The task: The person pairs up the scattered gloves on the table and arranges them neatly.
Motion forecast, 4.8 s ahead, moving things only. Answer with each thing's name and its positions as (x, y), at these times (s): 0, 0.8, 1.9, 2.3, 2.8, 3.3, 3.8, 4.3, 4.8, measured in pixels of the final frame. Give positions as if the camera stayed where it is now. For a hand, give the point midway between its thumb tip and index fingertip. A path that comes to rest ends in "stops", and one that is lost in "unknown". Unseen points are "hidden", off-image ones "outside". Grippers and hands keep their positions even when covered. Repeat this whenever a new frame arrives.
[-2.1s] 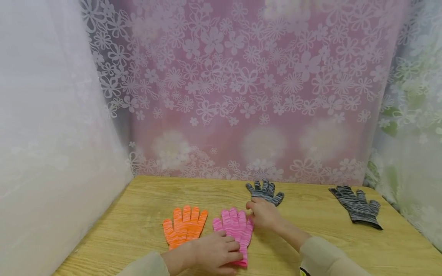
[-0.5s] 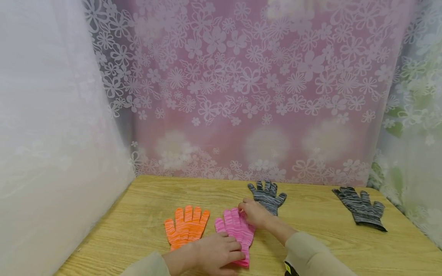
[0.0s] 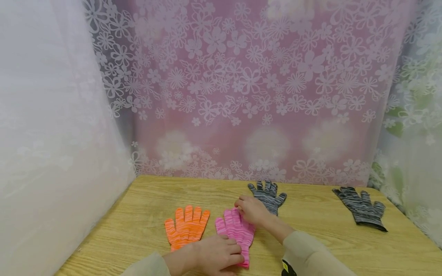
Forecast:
left hand: (243, 267) (243, 267) (245, 268) (245, 267) (244, 267) (230, 227) (227, 219) stops
right hand: (241, 208) (240, 208) (242, 215) (241, 215) (242, 216) (247, 235) (245, 263) stops

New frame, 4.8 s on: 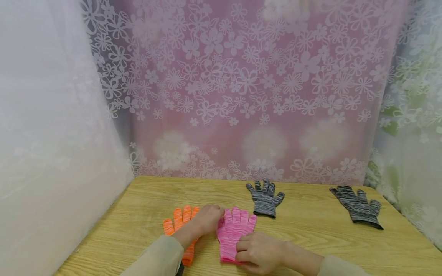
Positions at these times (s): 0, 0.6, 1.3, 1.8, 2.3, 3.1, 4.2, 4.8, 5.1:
left hand: (226, 218) (229, 223) (243, 262) (241, 265) stops
right hand: (244, 264) (243, 255) (253, 226) (239, 215) (229, 211) (230, 207) (229, 218) (245, 209) (243, 208)

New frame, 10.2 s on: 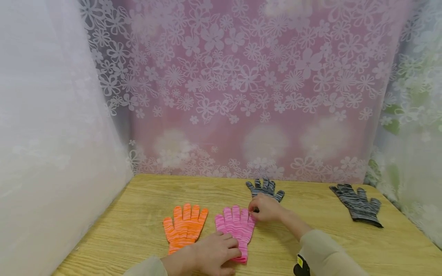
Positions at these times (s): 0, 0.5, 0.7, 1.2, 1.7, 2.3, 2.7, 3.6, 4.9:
right hand: (255, 212) (258, 213) (259, 212) (257, 215) (256, 221) (256, 224) (258, 224) (258, 215) (250, 248)

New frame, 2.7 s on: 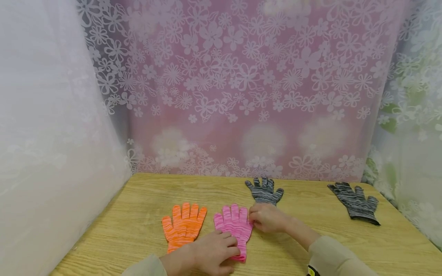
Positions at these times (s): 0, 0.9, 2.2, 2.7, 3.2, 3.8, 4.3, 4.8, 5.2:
left hand: (241, 262) (241, 262) (238, 256) (228, 233) (225, 234) (227, 218) (230, 208) (231, 211) (232, 207)
right hand: (256, 222) (257, 214) (248, 246) (248, 250) stops

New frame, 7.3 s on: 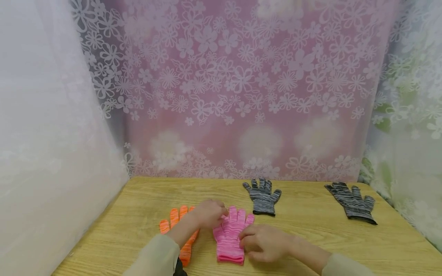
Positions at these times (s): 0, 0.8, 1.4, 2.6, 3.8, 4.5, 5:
left hand: (230, 218) (239, 261) stops
right hand: (249, 250) (251, 232) (246, 210) (242, 208) (243, 208) (246, 216) (245, 215)

